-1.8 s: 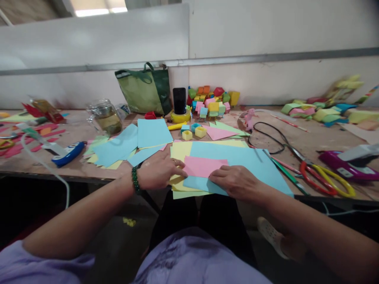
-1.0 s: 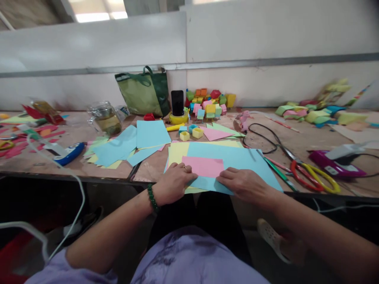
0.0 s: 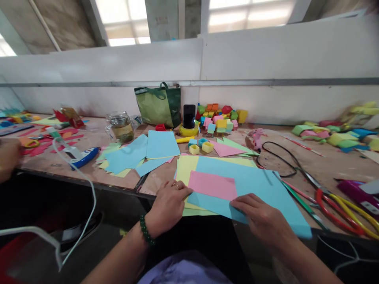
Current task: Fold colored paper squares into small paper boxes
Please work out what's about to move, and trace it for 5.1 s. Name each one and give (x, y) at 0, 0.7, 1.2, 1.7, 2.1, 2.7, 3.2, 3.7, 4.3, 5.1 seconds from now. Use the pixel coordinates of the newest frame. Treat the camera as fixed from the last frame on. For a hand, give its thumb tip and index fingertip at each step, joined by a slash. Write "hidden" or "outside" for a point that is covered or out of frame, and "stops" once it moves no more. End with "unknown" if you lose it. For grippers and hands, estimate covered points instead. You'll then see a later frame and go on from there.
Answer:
pink paper square: (213, 185) (214, 188) (212, 184) (214, 175) (228, 186) (228, 195) (225, 192) (217, 184) (208, 181) (215, 185)
left hand: (183, 197)/(195, 193) (195, 199)/(194, 192) (199, 182)/(195, 161) (192, 174)/(195, 162) (192, 195)/(212, 180) (222, 226)/(214, 199) (225, 221)/(223, 197) (203, 197)/(211, 195) (203, 198)/(207, 189) (206, 197)/(215, 186)
right hand: (249, 209)/(230, 205) (220, 182)/(224, 183) (220, 178)/(217, 170) (234, 178)/(226, 174) (243, 196)/(238, 198) (254, 209)/(238, 199) (244, 208)/(230, 201) (235, 196)/(228, 182) (217, 195)/(211, 191) (230, 192)/(225, 178)

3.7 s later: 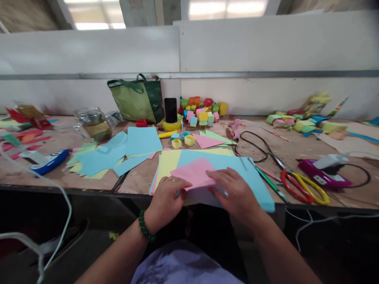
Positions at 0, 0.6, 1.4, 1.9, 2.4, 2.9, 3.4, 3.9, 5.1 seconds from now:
pink paper square: (196, 174) (189, 172) (194, 176) (203, 188) (204, 177) (204, 183) (203, 172) (189, 175) (186, 170)
left hand: (183, 189)/(192, 186) (184, 189)/(189, 181) (186, 187)/(194, 177) (176, 193)/(189, 190) (186, 178)/(179, 155) (192, 193)/(193, 189) (188, 174)/(182, 149) (193, 191)/(184, 163) (182, 208)/(184, 190)
right hand: (213, 183)/(206, 171) (197, 185)/(192, 182) (208, 180)/(202, 168) (213, 197)/(208, 186) (218, 179)/(225, 164) (230, 192)/(218, 194) (211, 181)/(219, 157) (205, 177)/(198, 177) (197, 179)/(202, 183)

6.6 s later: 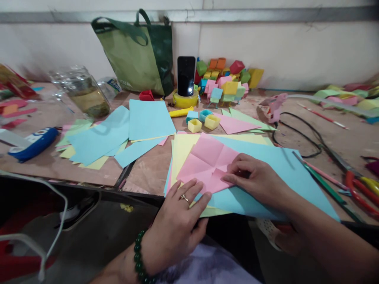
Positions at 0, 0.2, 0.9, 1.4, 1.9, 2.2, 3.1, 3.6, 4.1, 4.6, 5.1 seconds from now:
pink paper square: (208, 164) (209, 164) (209, 165) (213, 165) (216, 164) (218, 167) (228, 171) (220, 167) (214, 164) stops
left hand: (204, 216)/(213, 194) (204, 216)/(212, 196) (218, 222)/(215, 202) (216, 223)/(214, 204) (228, 233)/(226, 195) (224, 230)/(221, 202) (218, 212)/(205, 189) (224, 219)/(215, 191) (215, 228)/(212, 199) (215, 228)/(217, 194) (213, 227)/(216, 195)
right hand: (224, 175)/(229, 179) (223, 175)/(229, 179) (215, 187)/(218, 159) (233, 180)/(234, 157) (264, 170)/(249, 155) (290, 170)/(287, 130) (268, 171)/(251, 159) (239, 192)/(228, 192) (226, 175)/(231, 175) stops

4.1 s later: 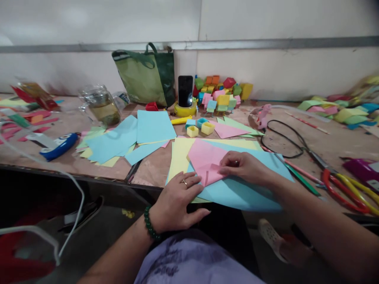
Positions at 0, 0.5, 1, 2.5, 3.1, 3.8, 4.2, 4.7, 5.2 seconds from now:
pink paper square: (208, 162) (207, 160) (207, 160) (218, 165) (213, 170) (208, 167) (202, 164) stops
left hand: (208, 212)/(206, 190) (208, 213)/(210, 185) (207, 212)/(210, 187) (213, 209)/(210, 189) (220, 197)/(214, 182) (209, 206)/(205, 185) (204, 206)/(205, 181) (203, 206)/(206, 184) (202, 205)/(206, 184)
right hand: (218, 170)/(223, 172) (218, 169)/(223, 171) (218, 169)/(222, 172) (250, 163)/(238, 146) (231, 181)/(220, 173) (222, 190)/(214, 189) (210, 171)/(217, 172) stops

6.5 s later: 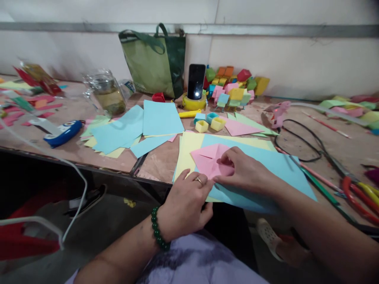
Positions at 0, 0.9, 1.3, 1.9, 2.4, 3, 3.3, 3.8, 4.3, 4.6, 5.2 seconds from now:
pink paper square: (211, 161) (218, 163) (223, 166) (225, 166) (218, 165) (214, 169) (214, 167) (209, 165) stops
left hand: (212, 201)/(216, 185) (216, 207)/(215, 190) (218, 190)/(208, 182) (221, 194)/(215, 182) (220, 187)/(218, 173) (211, 191)/(212, 180) (210, 192)/(211, 169) (208, 199)/(209, 187) (208, 203)/(208, 190) (209, 205)/(214, 181) (204, 203)/(212, 183)
right hand: (215, 177)/(221, 164) (254, 170)/(251, 156) (251, 175)/(236, 168) (261, 173)/(233, 152) (246, 182)/(230, 178) (247, 190)/(221, 171) (237, 191)/(219, 173) (225, 173)/(224, 174) (218, 168)/(224, 171) stops

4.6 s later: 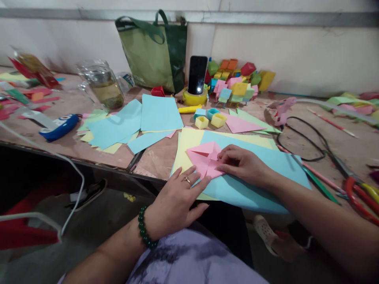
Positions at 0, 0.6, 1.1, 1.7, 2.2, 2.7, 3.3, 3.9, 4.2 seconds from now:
left hand: (206, 204)/(212, 179) (201, 201)/(210, 181) (198, 200)/(210, 182) (200, 197)/(211, 181) (199, 197)/(210, 183) (200, 199)/(211, 185) (199, 199)/(208, 189) (200, 201)/(204, 190) (217, 214)/(211, 191)
right hand: (218, 166)/(223, 169) (217, 166)/(221, 168) (218, 166)/(222, 168) (214, 173)/(216, 159) (226, 168)/(229, 145) (240, 174)/(229, 164) (241, 172)/(228, 171) (249, 172)/(233, 172) (252, 172)/(235, 166)

